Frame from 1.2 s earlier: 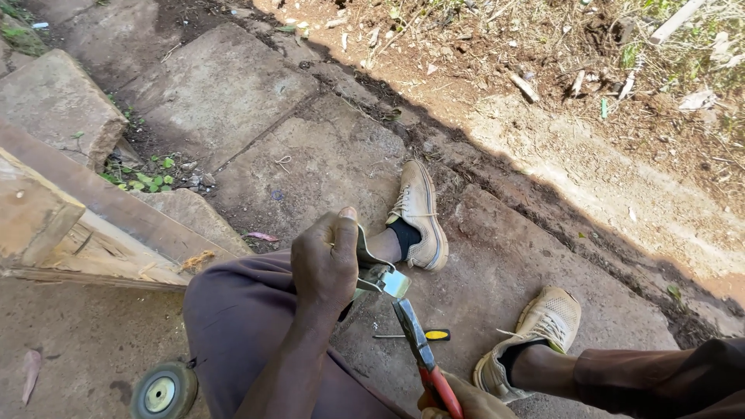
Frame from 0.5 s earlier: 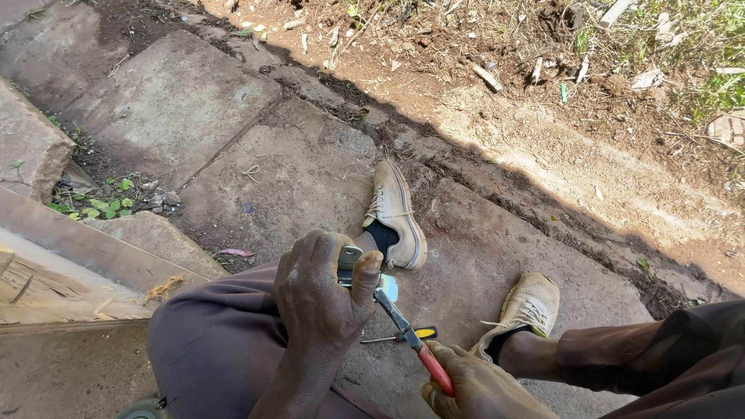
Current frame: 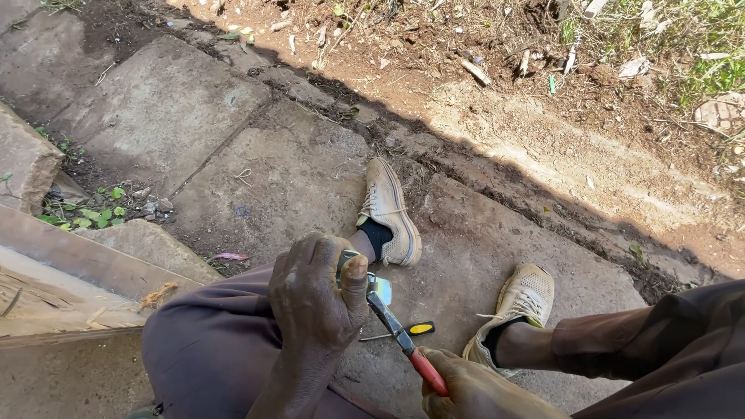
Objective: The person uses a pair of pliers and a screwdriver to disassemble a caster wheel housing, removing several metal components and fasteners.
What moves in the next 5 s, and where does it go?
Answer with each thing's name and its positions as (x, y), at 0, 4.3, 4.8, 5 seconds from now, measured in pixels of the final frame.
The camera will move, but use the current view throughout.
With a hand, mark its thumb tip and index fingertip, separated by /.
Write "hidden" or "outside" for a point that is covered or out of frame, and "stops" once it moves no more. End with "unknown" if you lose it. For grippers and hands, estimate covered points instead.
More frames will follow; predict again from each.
left hand: (358, 258)/(351, 259) outside outside outside

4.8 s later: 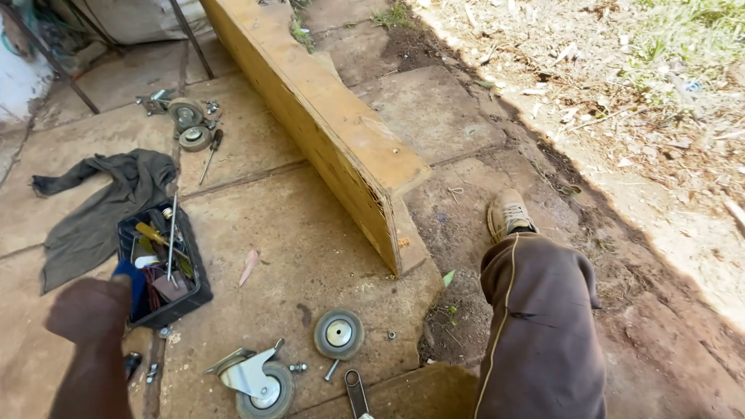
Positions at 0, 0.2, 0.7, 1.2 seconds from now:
blue smartphone: (128, 286) (147, 279) (641, 262) (683, 277)
left hand: (122, 279)/(107, 306) (134, 288)/(148, 332) (719, 325)/(672, 293) (630, 228)/(627, 223)

